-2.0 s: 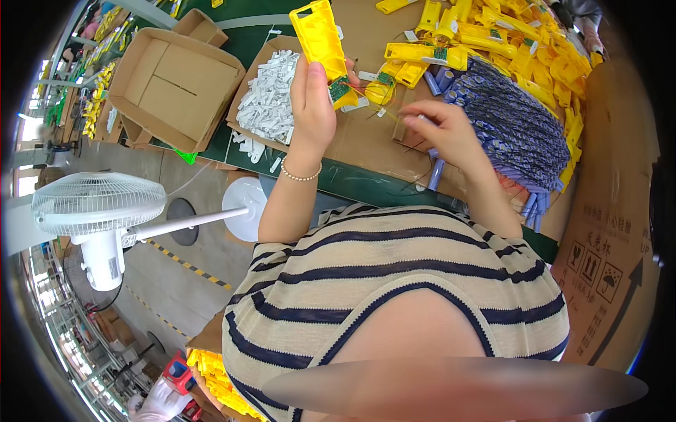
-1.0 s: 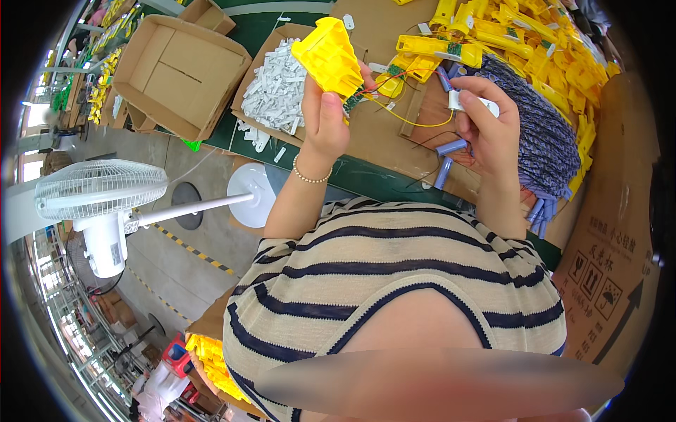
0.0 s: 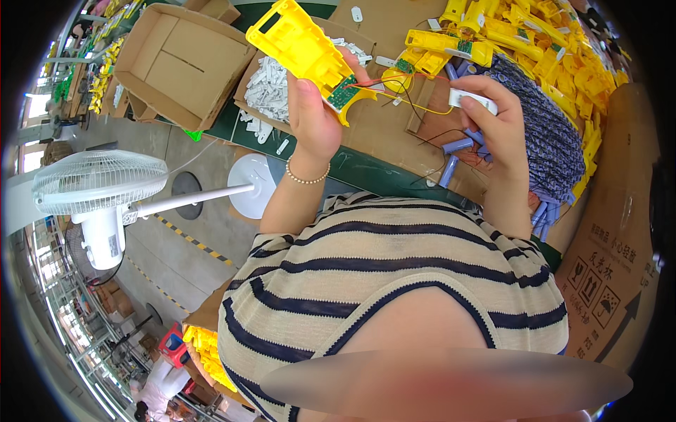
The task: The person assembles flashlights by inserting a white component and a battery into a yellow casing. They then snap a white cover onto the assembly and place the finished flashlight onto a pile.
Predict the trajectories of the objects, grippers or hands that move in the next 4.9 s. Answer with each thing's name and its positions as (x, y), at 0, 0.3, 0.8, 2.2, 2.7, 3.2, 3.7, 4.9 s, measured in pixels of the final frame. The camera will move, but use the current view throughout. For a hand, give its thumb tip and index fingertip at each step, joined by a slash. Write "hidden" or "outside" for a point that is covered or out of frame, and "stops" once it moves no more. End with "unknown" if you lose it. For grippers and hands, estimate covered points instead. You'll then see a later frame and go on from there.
yellow flashlight casing: (306, 58) (342, 44) (370, 61) (370, 78) (378, 77) (398, 82) (406, 85) (414, 133)
white wired component: (473, 101) (491, 109) (494, 93) (482, 63) (474, 88) (429, 78) (422, 69) (394, 82)
left hand: (294, 81)/(320, 33) (340, 81)/(351, 51) (367, 82)/(379, 64) (353, 77)/(382, 72) (368, 84)/(388, 73) (390, 102)/(394, 75) (401, 116)/(401, 87) (382, 91)/(385, 78)
right hand: (462, 99)/(452, 85) (482, 110)/(476, 83) (478, 97)/(474, 81) (481, 71)/(480, 41) (477, 101)/(471, 72) (440, 92)/(434, 79) (442, 83)/(437, 74) (425, 116)/(407, 71)

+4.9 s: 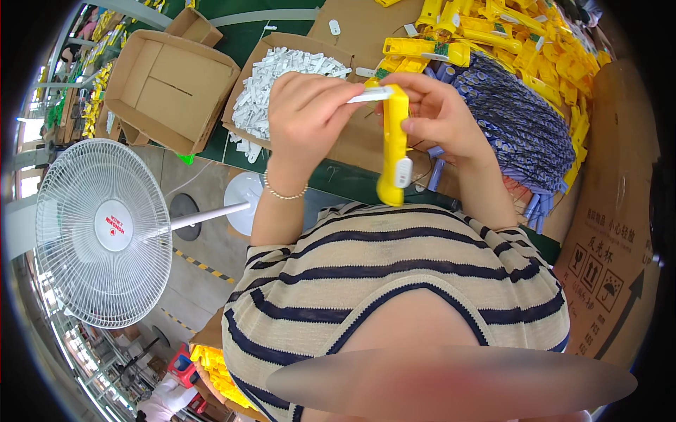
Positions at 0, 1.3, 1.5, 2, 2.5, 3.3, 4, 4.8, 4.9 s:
yellow flashlight casing: (395, 142) (354, 91) (358, 94) (352, 92) (357, 93) (348, 95) (345, 110) stops
blue cylindrical battery: (431, 74) (431, 74) (431, 74) (431, 74) (431, 74) (431, 74) (431, 74) (422, 88) (419, 93)
left hand: (360, 105)/(361, 92) (360, 118)/(358, 88) (357, 116)/(358, 87) (354, 111)/(357, 84) (365, 118)/(361, 89) (365, 119)/(356, 92) (357, 132)/(344, 97) (354, 135)/(330, 93) (358, 133)/(334, 90)
right hand: (403, 124)/(383, 82) (377, 123)/(377, 118) (379, 118)/(376, 118) (372, 122)/(368, 122) (377, 115)/(373, 116) (372, 132)/(374, 130) (411, 98)/(418, 96) (430, 94)/(436, 86) (422, 97)/(426, 90)

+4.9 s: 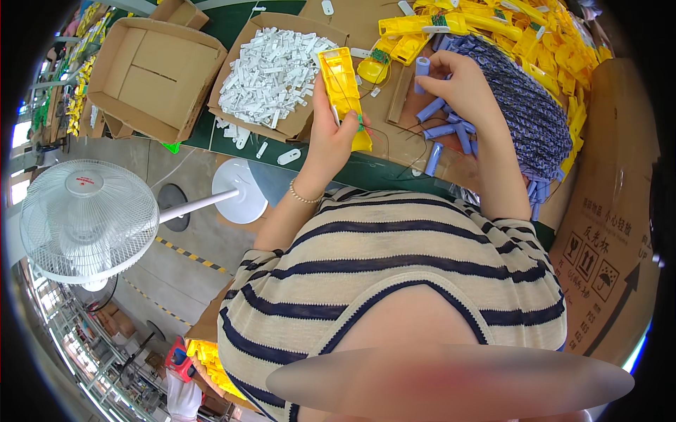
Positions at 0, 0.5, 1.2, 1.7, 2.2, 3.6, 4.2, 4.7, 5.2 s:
yellow flashlight casing: (342, 93) (347, 92) (346, 85) (353, 80) (344, 76) (251, 169) (244, 154) (262, 136) (291, 124)
blue cylindrical battery: (421, 74) (418, 58) (408, 80) (371, 92) (360, 87) (255, 156) (248, 140) (269, 124) (306, 113)
small white plastic cover: hidden hidden hidden hidden hidden hidden (316, 49) (371, 52) (320, 68)
left hand: (354, 114)/(329, 70) (360, 114)/(333, 67) (360, 111)/(332, 64) (368, 115)/(335, 66) (376, 111)/(340, 65) (291, 152)/(278, 126) (287, 134)/(271, 108) (309, 124)/(292, 93) (345, 118)/(320, 86)
right hand: (422, 79)/(426, 72) (428, 61)/(417, 50) (413, 79)/(399, 65) (366, 92)/(379, 79) (358, 85)/(372, 79) (309, 49)/(303, 46) (316, 61)/(317, 46) (373, 44)/(370, 41) (322, 57)/(338, 70)

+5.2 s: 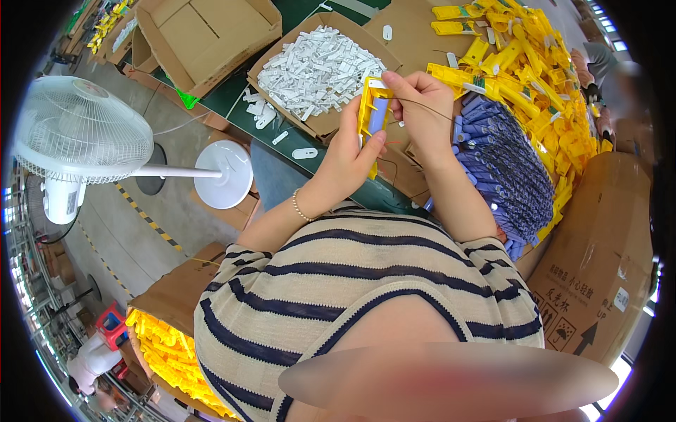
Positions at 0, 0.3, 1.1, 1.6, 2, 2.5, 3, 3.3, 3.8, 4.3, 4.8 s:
yellow flashlight casing: (371, 119) (369, 118) (351, 117) outside outside outside outside outside hidden hidden hidden
blue cylindrical battery: (377, 116) (375, 114) (359, 110) outside outside outside outside hidden hidden hidden hidden
yellow flashlight casing: (452, 27) (452, 27) (452, 27) (452, 27) (452, 27) (452, 28) (474, 7) (477, 54) (431, 74) (437, 78) (437, 109)
white wired component: hidden hidden hidden hidden hidden hidden hidden (420, 165) (432, 161) (429, 178) (452, 115)
left hand: (381, 135)/(365, 99) (379, 135)/(365, 100) (372, 140)/(371, 108) (283, 148)/(264, 124) (320, 154)/(328, 147) (314, 148)/(320, 139) (368, 120)/(361, 77) (439, 104)/(441, 51) (387, 73)/(390, 38) (409, 91)/(391, 45) (397, 132)/(416, 96)
right hand: (383, 75)/(391, 91) (374, 81)/(392, 91) (389, 96)/(378, 87) outside outside (466, 40)/(453, 30) (451, 37)/(456, 6) (442, 106)/(458, 53) (419, 169)/(422, 118) (423, 186)/(422, 139) (459, 134)/(441, 148)

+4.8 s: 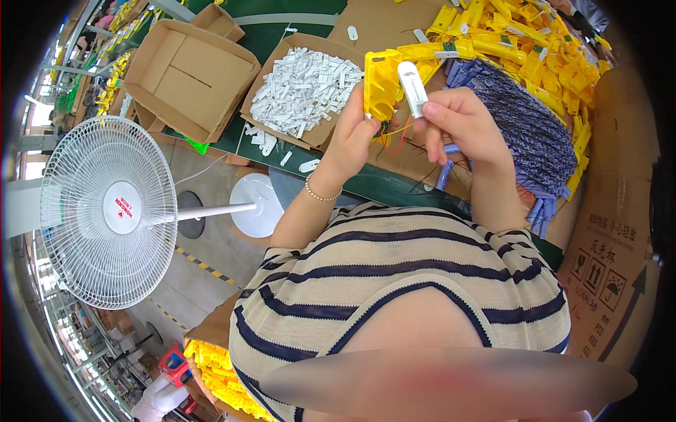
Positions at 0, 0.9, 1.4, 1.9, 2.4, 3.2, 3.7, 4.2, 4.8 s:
yellow flashlight casing: (380, 89) (402, 131) (408, 126) (406, 91) (387, 84) (391, 91) (390, 99) (385, 92) (367, 94)
white wired component: (413, 89) (382, 78) (412, 88) (406, 59) hidden hidden hidden hidden hidden
left hand: (374, 123)/(383, 84) (384, 101)/(363, 63) (399, 115)/(403, 97) (415, 125)/(392, 73) (395, 114)/(373, 72) (388, 113)/(381, 77) (382, 102)/(379, 71) (382, 106)/(375, 71) (369, 109)/(363, 76)
right hand: (426, 104)/(416, 124) (406, 107)/(403, 71) (423, 95)/(409, 65) (405, 92)/(416, 58) (400, 102)/(398, 98) (401, 102)/(399, 103) (401, 109)/(404, 111) (402, 102)/(401, 97) (386, 129)/(388, 123)

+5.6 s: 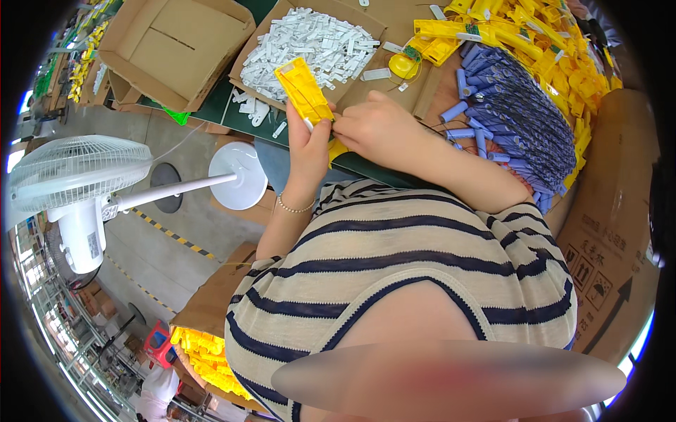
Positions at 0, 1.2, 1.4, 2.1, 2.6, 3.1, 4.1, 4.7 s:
yellow flashlight casing: (307, 102) (377, 80) (378, 77) (372, 75) (374, 75) (355, 70) (336, 56) (304, 115)
blue cylindrical battery: (454, 111) (399, 90) (393, 87) (394, 80) (388, 84) (371, 79) (348, 64) (294, 100)
left hand: (326, 120)/(307, 89) (388, 116)/(373, 68) (390, 115)/(371, 66) (384, 108)/(367, 60) (387, 109)/(366, 60) (375, 105)/(343, 57) (367, 89)/(326, 41) (310, 112)/(303, 91)
right hand: (347, 140)/(348, 133) (396, 102)/(397, 75) (394, 98)/(397, 72) (399, 87)/(404, 60) (392, 91)/(394, 64) (375, 87)/(378, 58) (355, 75)/(353, 43) (348, 47)/(342, 42)

